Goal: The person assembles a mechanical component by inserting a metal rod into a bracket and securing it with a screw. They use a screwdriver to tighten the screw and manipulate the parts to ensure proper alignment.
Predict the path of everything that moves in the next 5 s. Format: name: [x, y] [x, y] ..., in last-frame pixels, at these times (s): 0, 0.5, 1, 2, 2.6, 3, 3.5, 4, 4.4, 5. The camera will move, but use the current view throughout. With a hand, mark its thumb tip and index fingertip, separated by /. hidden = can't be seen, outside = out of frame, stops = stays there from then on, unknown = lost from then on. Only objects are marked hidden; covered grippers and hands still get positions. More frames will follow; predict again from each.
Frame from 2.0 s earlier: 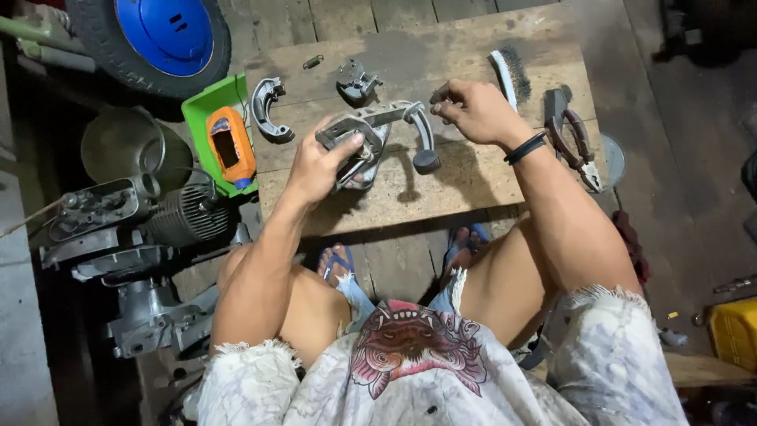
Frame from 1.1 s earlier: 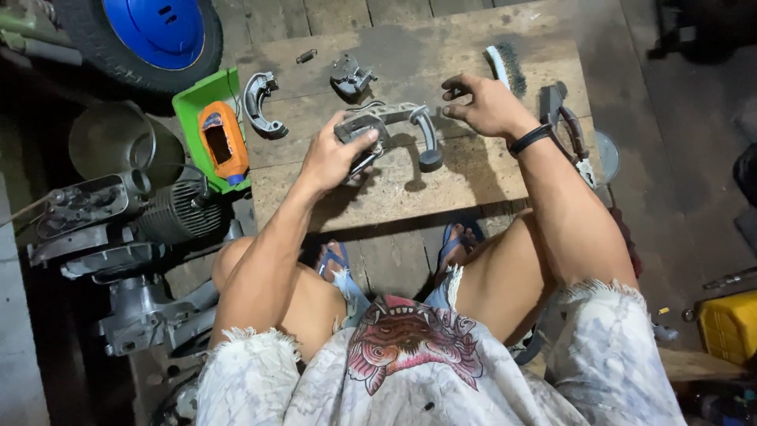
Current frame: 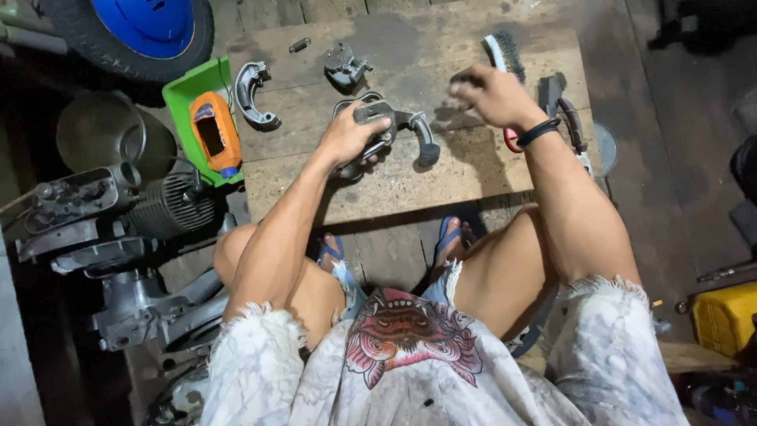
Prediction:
metal brake pedal assembly: [386, 125] [348, 113] [346, 112] [358, 104] [350, 104] [356, 107] [363, 108] [369, 113] stops
small screwdriver bit: [459, 83] [484, 43] [404, 34] [420, 43] [417, 41] [418, 38] [431, 29] stops
left hand: [390, 119]/[359, 98] [330, 134]/[329, 99] [303, 105]/[328, 136] [318, 85]/[313, 84] [315, 89]/[328, 91] [336, 105]/[326, 92] [359, 132]/[352, 91] [368, 144]/[355, 94] [365, 135]/[354, 95] [363, 126]/[351, 98]
right hand: [452, 86]/[455, 84] [487, 46]/[483, 49] [414, 45]/[408, 40] [430, 55]/[427, 49] [423, 53]/[421, 48] [425, 49]/[422, 46] [439, 42]/[433, 40] stops

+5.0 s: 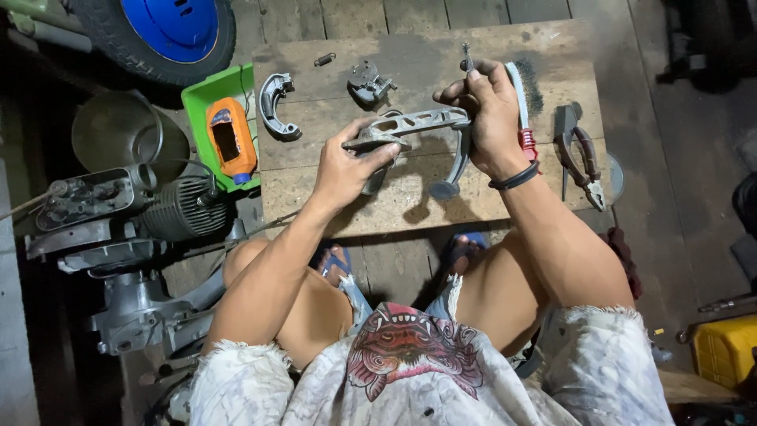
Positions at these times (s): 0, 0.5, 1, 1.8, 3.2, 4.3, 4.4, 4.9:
metal brake pedal assembly: [402, 130] [401, 132] [404, 142] [414, 121] [428, 128] stops
small screwdriver bit: [468, 60] [460, 63] [460, 63] [456, 64] [451, 131] [463, 123] [450, 140] [456, 135]
left hand: [395, 148]/[382, 119] [398, 152]/[385, 117] [409, 170]/[389, 123] [421, 137]/[406, 82] [435, 149]/[416, 107] [439, 159]/[426, 118] [438, 154]/[425, 116] [435, 158]/[419, 117]
right hand: [474, 74]/[470, 69] [467, 75]/[460, 69] [466, 72]/[461, 70] [462, 72]/[458, 67] [457, 135]/[455, 127] [467, 136]/[473, 132] [452, 154]/[452, 147] [458, 146]/[457, 139]

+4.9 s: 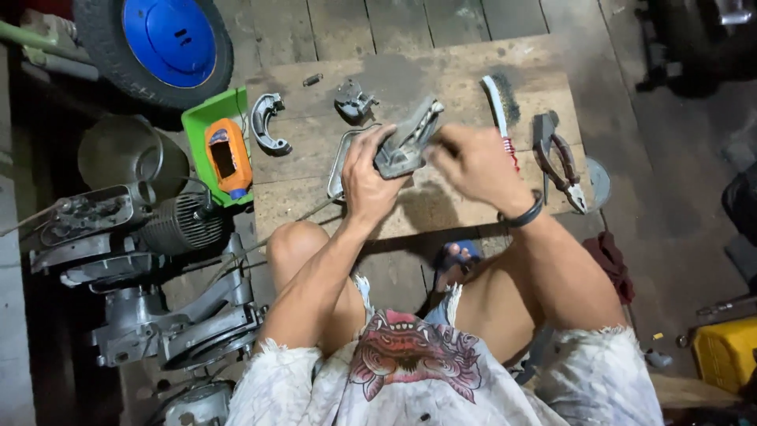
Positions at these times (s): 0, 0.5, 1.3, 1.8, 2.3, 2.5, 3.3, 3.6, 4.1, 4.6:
small screwdriver bit: [431, 144] [426, 135] [423, 150] [422, 140] [425, 138] [419, 139] hidden hidden [413, 139] [414, 137]
right hand: [433, 155]/[433, 149] [434, 141]/[434, 135] [417, 160]/[419, 155] [422, 150]/[423, 144] [427, 143]/[442, 140] [422, 145]/[433, 147] [418, 144]/[427, 142] [410, 144]/[415, 143] [418, 143]/[419, 141] [416, 141]/[418, 142]

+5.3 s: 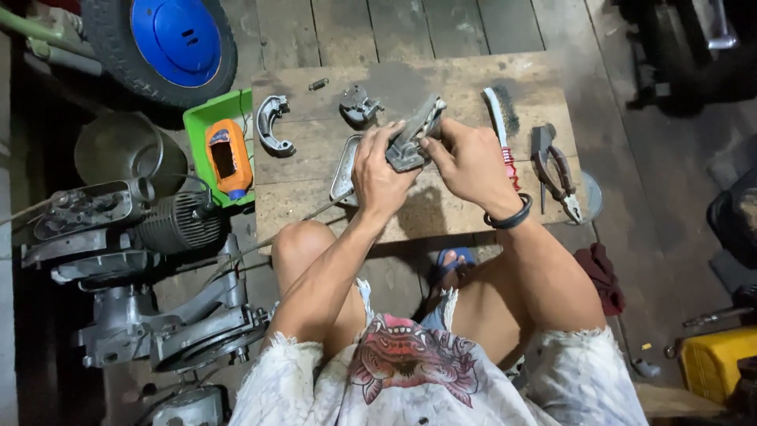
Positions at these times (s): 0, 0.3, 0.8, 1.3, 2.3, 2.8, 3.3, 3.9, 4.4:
metal brake pedal assembly: [413, 138] [412, 134] [409, 127] [404, 124] [403, 129] [403, 132] stops
small screwdriver bit: [423, 137] [421, 132] [419, 125] [416, 122] [416, 125] [416, 127] hidden hidden hidden
left hand: [419, 163]/[403, 128] [422, 145]/[403, 125] [417, 148]/[399, 120] [413, 143]/[395, 116] [411, 148]/[392, 120] [412, 153]/[395, 122] stops
right hand: [425, 143]/[436, 150] [425, 133]/[435, 145] [420, 127]/[430, 139] [418, 122]/[419, 129] [417, 126]/[418, 130] [413, 129]/[418, 132] [425, 128]/[434, 131] [414, 135]/[420, 135] [413, 135]/[416, 132]

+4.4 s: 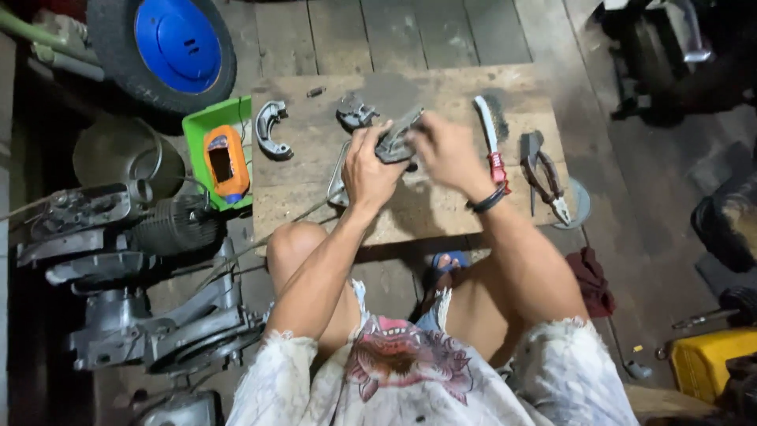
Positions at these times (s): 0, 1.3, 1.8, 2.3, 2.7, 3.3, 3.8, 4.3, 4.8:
metal brake pedal assembly: [397, 138] [403, 143] [401, 149] [403, 149] [405, 144] [405, 144] [401, 142] [402, 149] [409, 151]
small screwdriver bit: hidden [449, 127] [422, 144] [424, 147] [425, 150] [427, 147] [430, 135] [429, 141] [455, 143]
left hand: [405, 158]/[390, 127] [409, 159]/[390, 130] [411, 166]/[392, 134] [408, 172]/[393, 135] [410, 169]/[396, 137] [410, 167]/[395, 134] [408, 163]/[386, 125] [407, 170]/[391, 137] [411, 172]/[401, 141]
right hand: [408, 137]/[411, 134] [450, 129]/[449, 119] [423, 147]/[423, 142] [424, 149]/[429, 146] [427, 160]/[427, 153] [425, 158]/[427, 152] [439, 140]/[439, 137] [436, 149]/[436, 145] [452, 151]/[461, 147]

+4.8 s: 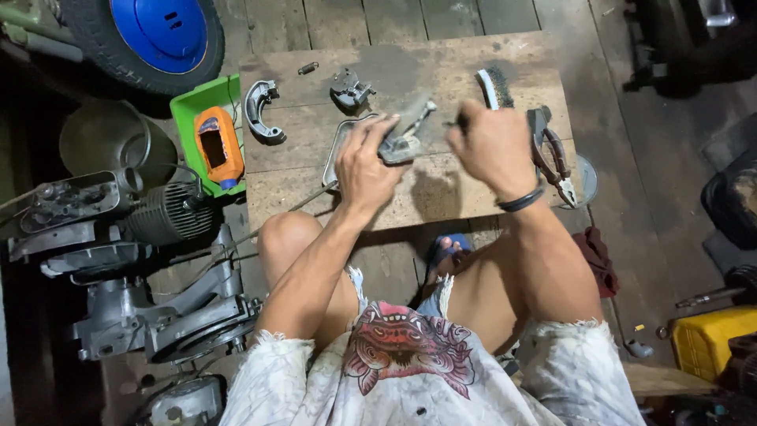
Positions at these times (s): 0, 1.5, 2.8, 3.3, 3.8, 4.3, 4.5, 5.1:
metal brake pedal assembly: [405, 134] [401, 133] [403, 132] [403, 136] [406, 133] [406, 135] [409, 133] [433, 105]
small screwdriver bit: [454, 123] [455, 116] [457, 106] [460, 100] [459, 101] [493, 70] [481, 76] [477, 72]
left hand: [408, 156]/[396, 124] [402, 155]/[387, 122] [406, 164]/[381, 120] [407, 162]/[383, 122] [411, 162]/[386, 123] [405, 153]/[386, 121] [413, 152]/[391, 116] [452, 132]/[426, 88]
right hand: [451, 132]/[461, 128] [455, 122]/[455, 112] [462, 105]/[460, 101] [471, 95]/[472, 95] [460, 98]/[462, 96] [503, 74]/[511, 74] [489, 79]/[479, 77] [483, 76]/[475, 70]

